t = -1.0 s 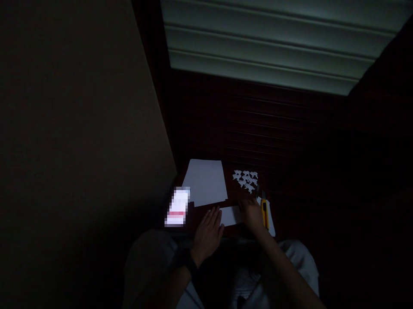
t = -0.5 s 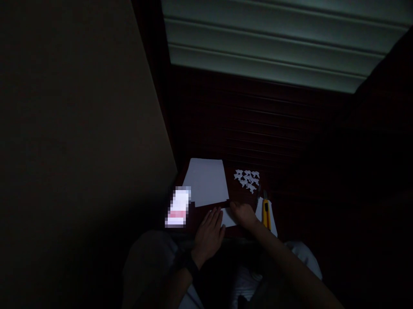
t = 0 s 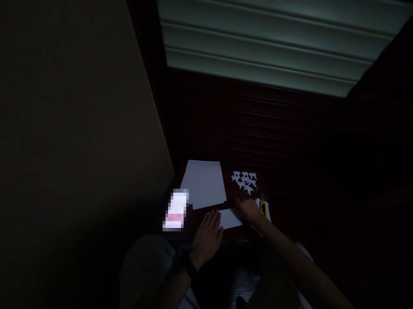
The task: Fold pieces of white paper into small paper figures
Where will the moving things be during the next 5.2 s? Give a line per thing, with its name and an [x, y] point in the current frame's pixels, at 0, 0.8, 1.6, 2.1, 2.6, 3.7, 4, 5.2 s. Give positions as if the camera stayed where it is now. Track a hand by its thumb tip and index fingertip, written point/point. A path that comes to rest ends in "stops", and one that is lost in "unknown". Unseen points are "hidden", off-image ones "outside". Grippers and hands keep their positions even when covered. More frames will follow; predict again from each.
small folded white paper: [226, 218] [227, 218] [227, 224] [225, 224] [230, 219] [222, 218] [226, 206] [225, 215]
left hand: [224, 229]/[224, 214] [223, 229]/[224, 214] [221, 223]/[221, 210] [219, 215]/[221, 219] [209, 216]/[211, 218] [215, 212]/[215, 212] [215, 210]/[218, 205] [218, 215]/[220, 211]
right hand: [239, 206]/[237, 204] [242, 208]/[241, 207] [233, 213]/[231, 214] [232, 209]/[230, 210] [240, 206]/[237, 208] [250, 207]/[248, 208] [234, 208]/[231, 208] [233, 218]/[232, 219]

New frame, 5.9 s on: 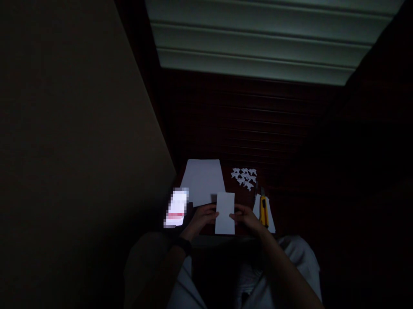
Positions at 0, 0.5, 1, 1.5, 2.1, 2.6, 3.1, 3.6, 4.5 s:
small folded white paper: [225, 213] [226, 218] [228, 218] [229, 215] [227, 216] [228, 222] stops
right hand: [233, 216]/[229, 209] [233, 217]/[230, 214] [234, 215]/[230, 212] [236, 211]/[230, 207] [238, 209]/[233, 200] [232, 211]/[231, 209] stops

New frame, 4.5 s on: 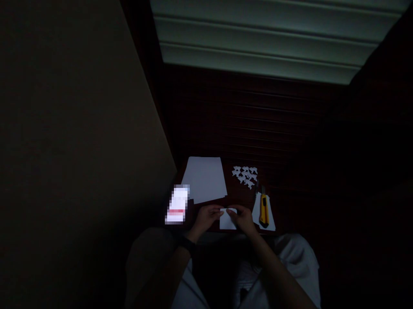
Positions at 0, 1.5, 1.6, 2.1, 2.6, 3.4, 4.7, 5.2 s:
right hand: [230, 210]/[229, 208] [234, 208]/[233, 209] [235, 207]/[234, 209] [235, 207]/[234, 210] [235, 207]/[233, 212] [234, 207]/[233, 212] [235, 207]/[234, 211] [232, 210]/[235, 216]

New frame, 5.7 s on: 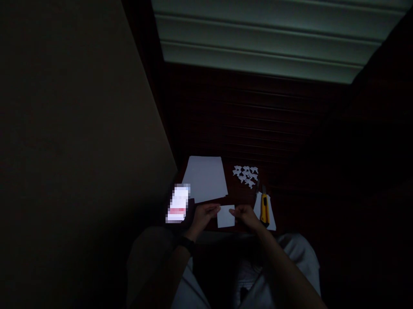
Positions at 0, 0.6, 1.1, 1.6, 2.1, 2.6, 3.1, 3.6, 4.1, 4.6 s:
left hand: [219, 208]/[220, 205] [223, 211]/[223, 214] [222, 210]/[221, 213] [225, 216]/[223, 207] [225, 215]/[222, 200] [223, 212]/[225, 209] [224, 214]/[225, 212] [224, 213]/[225, 210] [220, 207]/[222, 207] [219, 209]/[220, 207]

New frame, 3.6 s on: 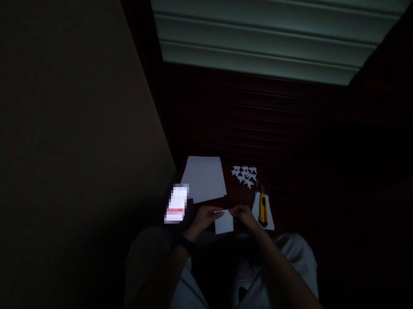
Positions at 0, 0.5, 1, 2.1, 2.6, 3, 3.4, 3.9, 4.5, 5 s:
small folded white paper: [224, 221] [224, 218] [225, 217] [225, 213] [223, 215] [224, 218] [223, 216] stops
left hand: [222, 213]/[224, 210] [219, 208]/[220, 207] [218, 209]/[219, 207] [219, 208]/[220, 202] [217, 206]/[217, 202] [218, 207]/[220, 208] [217, 206]/[218, 208] [216, 206]/[217, 207] stops

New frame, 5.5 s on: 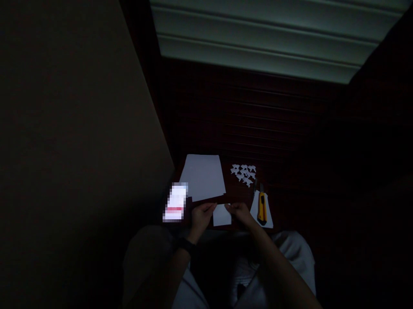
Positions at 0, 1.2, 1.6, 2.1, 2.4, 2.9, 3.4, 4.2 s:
left hand: [216, 206]/[216, 205] [218, 208]/[219, 208] [223, 213]/[224, 208] [221, 211]/[222, 209] [218, 208]/[220, 207] stops

